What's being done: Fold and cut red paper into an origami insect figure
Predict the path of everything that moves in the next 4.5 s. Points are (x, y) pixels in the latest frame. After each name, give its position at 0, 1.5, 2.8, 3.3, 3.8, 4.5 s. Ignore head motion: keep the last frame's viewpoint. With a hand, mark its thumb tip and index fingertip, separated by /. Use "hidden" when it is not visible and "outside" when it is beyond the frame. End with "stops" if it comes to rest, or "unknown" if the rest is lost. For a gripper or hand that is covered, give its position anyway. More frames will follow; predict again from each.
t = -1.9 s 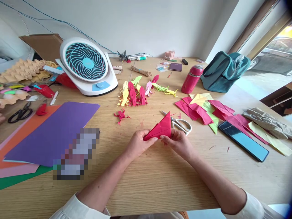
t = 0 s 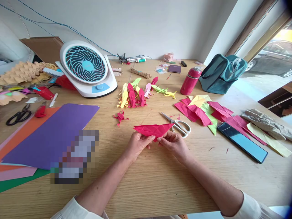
red folded paper triangle: (154, 130) (165, 142) (160, 131) (156, 144) (151, 147) (153, 145)
left hand: (158, 137)/(156, 136) (158, 142)/(153, 141) (155, 136)/(149, 139) (153, 136)/(154, 131) (150, 135)/(153, 135) (148, 136)/(153, 134)
right hand: (156, 141)/(159, 141) (166, 129)/(171, 133) (164, 132)/(164, 129) (159, 142)/(154, 136) (156, 149)/(151, 135) (157, 147)/(153, 134)

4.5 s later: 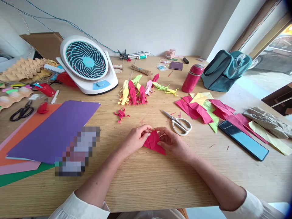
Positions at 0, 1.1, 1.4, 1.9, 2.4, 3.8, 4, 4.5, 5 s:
red folded paper triangle: (154, 142) (157, 153) (156, 154) (155, 158) (157, 158) (159, 164) (159, 164) stops
left hand: (148, 133)/(153, 131) (146, 151)/(152, 151) (143, 150)/(150, 151) (146, 156)/(152, 152) (152, 151)/(152, 151) (154, 157)/(152, 160) (154, 158)/(152, 161) (143, 153)/(143, 157) (141, 153)/(140, 155)
right hand: (157, 143)/(153, 131) (156, 150)/(150, 147) (159, 155)/(153, 148) (160, 154)/(159, 153) (165, 150)/(164, 155) (159, 156)/(162, 157) stops

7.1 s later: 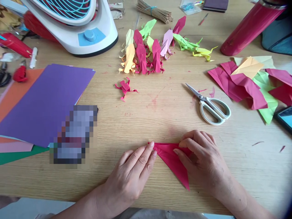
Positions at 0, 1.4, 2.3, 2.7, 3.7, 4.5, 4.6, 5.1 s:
left hand: (145, 170)/(156, 154) (143, 152)/(151, 144) (141, 158)/(150, 146) (142, 157)/(150, 146) (141, 159)/(149, 148) (140, 162)/(152, 146) (142, 161)/(152, 146) (143, 161)/(153, 146)

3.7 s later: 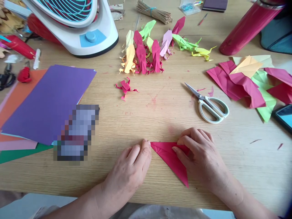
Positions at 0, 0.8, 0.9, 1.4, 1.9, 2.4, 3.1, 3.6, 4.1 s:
left hand: (141, 156)/(149, 146) (140, 159)/(152, 144) (142, 159)/(152, 144) (143, 158)/(153, 144) (148, 159)/(155, 144) (154, 158)/(158, 144) (157, 160)/(161, 145) (157, 163)/(161, 146) (167, 173)/(165, 148)
right hand: (177, 145)/(179, 150) (178, 144)/(180, 150) (178, 145)/(180, 150) (178, 145)/(180, 150) (178, 145)/(180, 150) (179, 144)/(182, 150) (180, 144)/(185, 151) stops

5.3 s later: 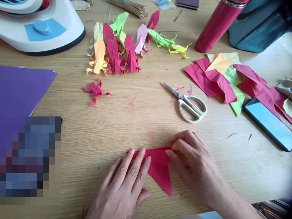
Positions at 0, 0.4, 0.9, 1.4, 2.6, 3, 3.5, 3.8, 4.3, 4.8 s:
left hand: (151, 188)/(150, 158) (153, 189)/(150, 159) (155, 190)/(150, 157) (156, 191)/(151, 157) (163, 196)/(157, 155) (162, 195)/(156, 156) (159, 191)/(157, 156) (158, 192)/(158, 158) (152, 189)/(144, 152) (169, 197)/(164, 162)
right hand: (171, 149)/(174, 158) (170, 147)/(174, 155) (169, 147)/(173, 155) (169, 147)/(173, 154) (184, 172)/(175, 162) (164, 184)/(158, 162) (165, 184)/(161, 164) (166, 184)/(162, 164) (168, 182)/(163, 164) (185, 179)/(174, 166)

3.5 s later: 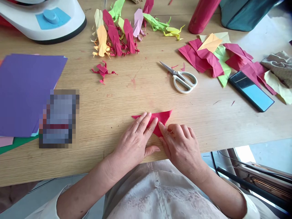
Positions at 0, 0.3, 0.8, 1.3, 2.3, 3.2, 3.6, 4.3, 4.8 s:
left hand: (158, 146)/(156, 120) (157, 146)/(157, 121) (152, 141)/(145, 116) (165, 145)/(161, 124) (166, 144)/(164, 122) (165, 150)/(166, 121) (173, 148)/(166, 121) (171, 159)/(160, 125) (172, 163)/(163, 126)
right hand: (162, 138)/(158, 124) (163, 137)/(159, 123) (165, 136)/(160, 124) (176, 128)/(168, 122) (172, 118)/(176, 117) (186, 128)/(182, 131) (181, 131)/(175, 128) (168, 137)/(160, 123) (168, 137)/(161, 122)

